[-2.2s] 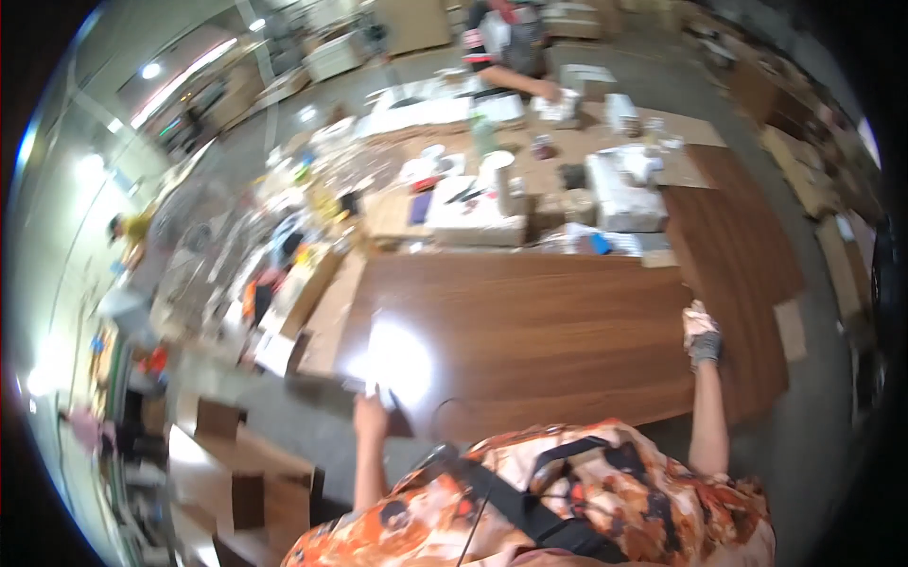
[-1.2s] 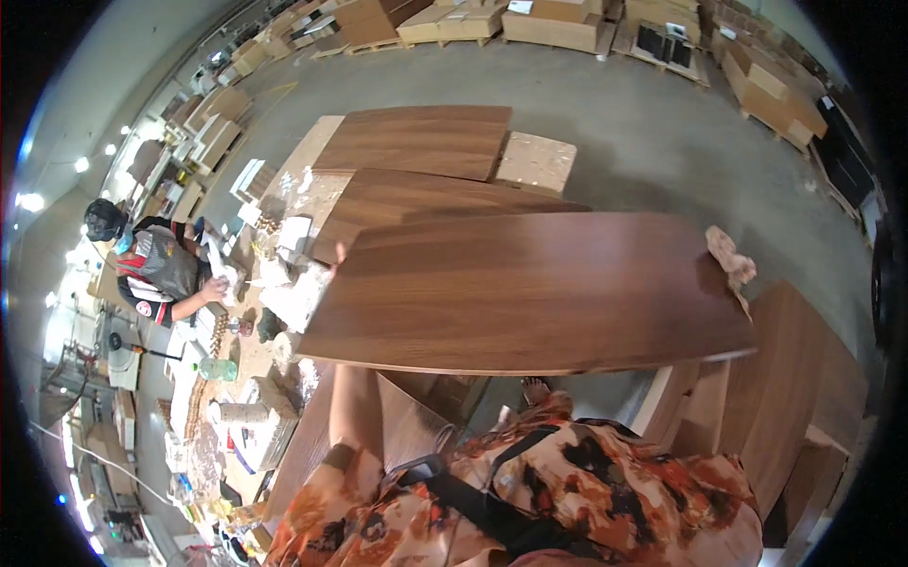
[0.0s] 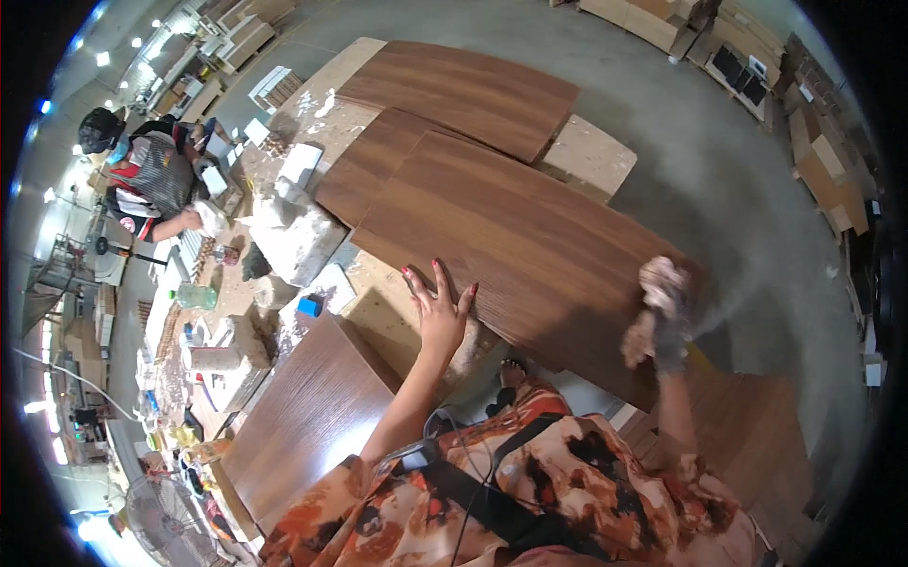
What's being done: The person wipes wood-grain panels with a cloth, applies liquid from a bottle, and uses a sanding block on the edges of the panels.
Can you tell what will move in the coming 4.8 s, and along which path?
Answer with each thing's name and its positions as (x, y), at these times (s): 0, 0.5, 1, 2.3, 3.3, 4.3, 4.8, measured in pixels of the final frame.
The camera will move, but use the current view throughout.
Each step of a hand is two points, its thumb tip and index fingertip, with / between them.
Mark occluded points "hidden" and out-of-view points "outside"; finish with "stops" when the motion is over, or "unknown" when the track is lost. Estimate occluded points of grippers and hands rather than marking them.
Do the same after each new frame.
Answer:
stained pink-white cloth: (655, 305) (372, 233) (394, 237) (403, 206) (396, 248) (417, 234) (383, 268)
left hand: (470, 292)/(430, 262) (474, 299)/(437, 272) (483, 296)/(426, 294) (473, 297)/(428, 301) (475, 295)/(431, 296) (478, 295)/(437, 293) (457, 311)/(422, 304)
right hand: (652, 303)/(660, 283) (371, 245)/(355, 219) (387, 196)/(374, 207) (377, 207)/(382, 206) (366, 237)/(363, 228) (404, 208)/(381, 212) (369, 287)/(357, 267)

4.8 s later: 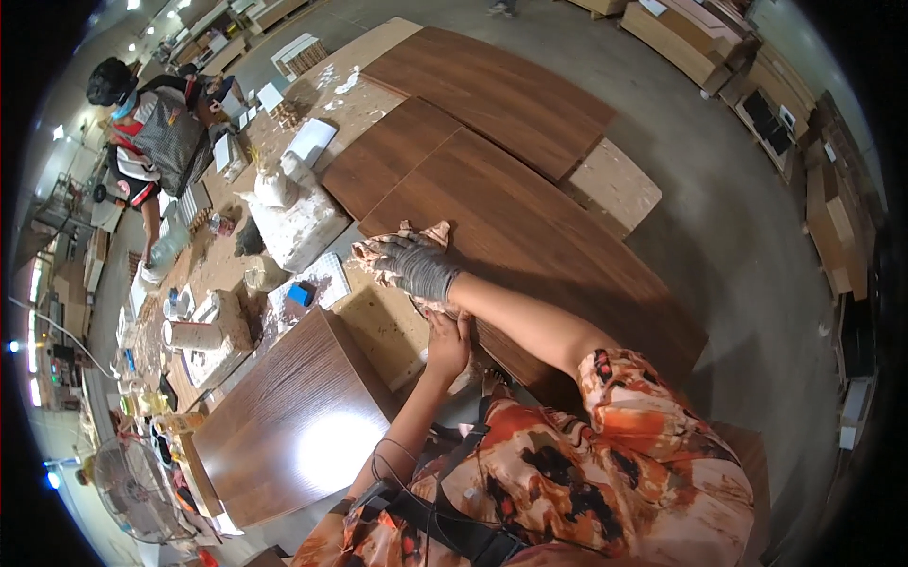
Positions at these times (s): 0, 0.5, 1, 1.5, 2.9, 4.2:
brown wood-grain panel: (528, 251) (528, 251) (528, 251) (528, 251) (568, 286) (504, 249)
stained pink-white cloth: (402, 259) (419, 237) (534, 300) (696, 438) (711, 345) (636, 356)
left hand: (469, 319)/(433, 303) (462, 308)/(430, 299) (469, 294)/(437, 280) (467, 277)/(432, 257) (524, 285)/(518, 251) (462, 224)/(443, 196)
right hand: (382, 277)/(374, 253) (418, 233)/(418, 197) (525, 309)/(529, 275) (707, 428)/(708, 421) (685, 351)/(708, 338) (635, 352)/(641, 340)

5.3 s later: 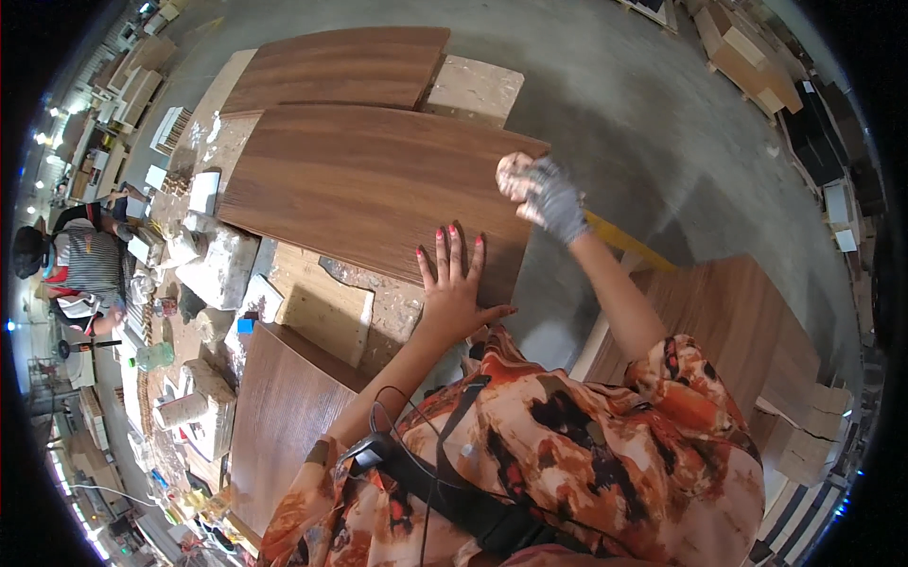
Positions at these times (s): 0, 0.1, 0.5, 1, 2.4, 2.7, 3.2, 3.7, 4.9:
stained pink-white cloth: (521, 181) (502, 238) (493, 282) (535, 345) (503, 347) stops
left hand: (508, 306)/(476, 236) (509, 317)/(466, 239) (498, 308)/(464, 233) (489, 299)/(473, 232) (480, 286)/(469, 250) (476, 283)/(465, 248) (470, 282)/(458, 246) (475, 272)/(449, 235) unknown
right hand: (518, 203)/(510, 189) (505, 256)/(495, 244) (504, 293)/(492, 280) (537, 337)/(531, 330) (514, 351)/(510, 341) (515, 345)/(509, 334) (513, 345)/(508, 334) (514, 345)/(512, 335) (510, 342)/(508, 329)

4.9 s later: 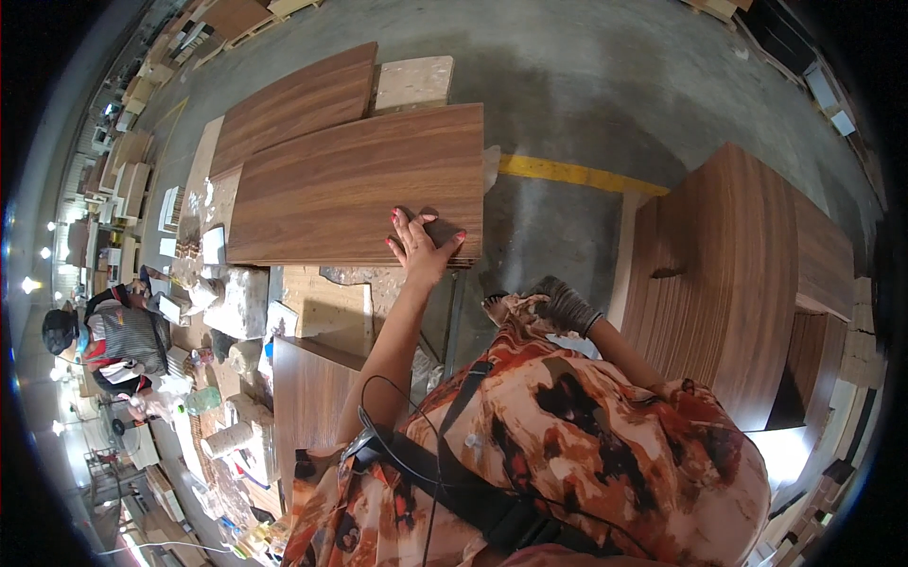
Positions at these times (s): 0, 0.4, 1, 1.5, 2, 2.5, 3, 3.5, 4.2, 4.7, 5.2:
stained pink-white cloth: (522, 310) (504, 229) (472, 236) (472, 157) (483, 211) (477, 144) (447, 164) (331, 198) (455, 128) (334, 201) (304, 166)
right hand: (531, 308)/(526, 295) (508, 231)/(505, 207) (470, 255)/(456, 244) (471, 182)/(455, 165) (486, 218)/(470, 205) (481, 159)/(471, 142) (431, 181)/(421, 165) (314, 199)/(304, 196) (447, 137)/(430, 132) (328, 209)/(312, 201) (286, 162)/(281, 152)

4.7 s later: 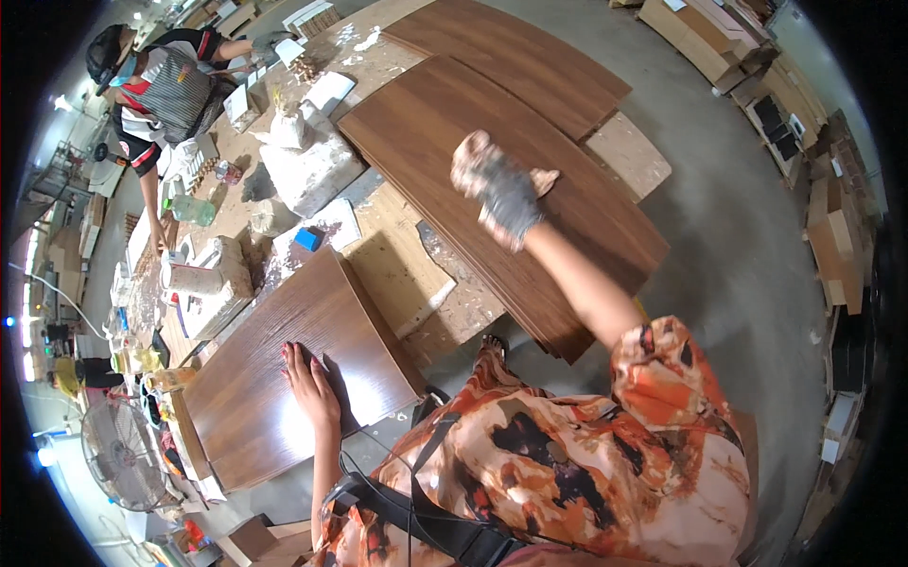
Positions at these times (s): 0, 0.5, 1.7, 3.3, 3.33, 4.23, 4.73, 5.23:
stained pink-white cloth: (490, 181) (483, 119) (635, 248) (479, 363) (450, 369) (299, 440) (291, 349) (271, 341)
left hand: (312, 361)/(295, 344) (315, 355)/(299, 336) (309, 352)/(290, 334) (416, 394)/(435, 365) (399, 392)/(422, 364) (293, 431)/(317, 417) (238, 433)/(245, 414) outside/(173, 563)
right hand: (479, 182)/(472, 161) (474, 101)/(476, 88) (632, 250)/(645, 232) (481, 389)/(472, 368) (467, 397)/(460, 371) (312, 445)/(284, 434) (302, 371)/(272, 349) (284, 349)/(265, 339)

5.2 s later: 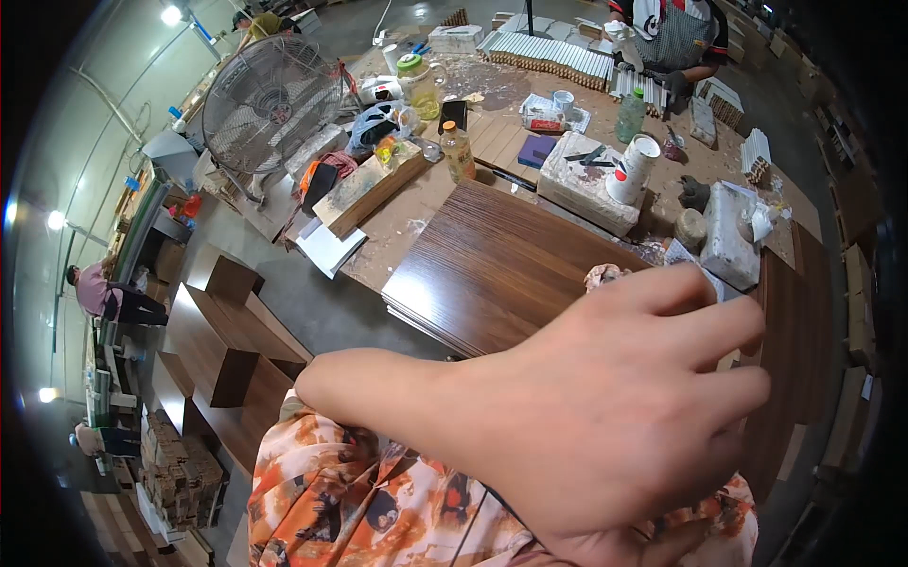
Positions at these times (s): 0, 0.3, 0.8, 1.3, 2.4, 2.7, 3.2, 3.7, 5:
stained pink-white cloth: (606, 278) (617, 287) (505, 153) (456, 138) (546, 158) (538, 134) (584, 137) (468, 143) (475, 254)
orange-capped bottle of yellow liquid: (458, 153) (458, 153) (458, 153) (448, 162) (487, 105) (462, 117) (506, 119) (441, 155) (442, 161)
left hand: (640, 524)/(667, 469) (503, 230)/(509, 221) (473, 275)/(468, 248) (469, 274)/(465, 249) (473, 270)/(471, 246) (472, 271)/(469, 248) (470, 272)/(466, 247) (476, 274)/(473, 250) (393, 291)/(398, 279)
right hand: (606, 296)/(605, 270) (610, 277)/(614, 261) (498, 135)/(499, 123) (448, 125)/(445, 110) (514, 130)/(507, 123) (523, 112)/(517, 100) (575, 120)/(568, 108) (462, 131)/(460, 119) (455, 278)/(448, 265)

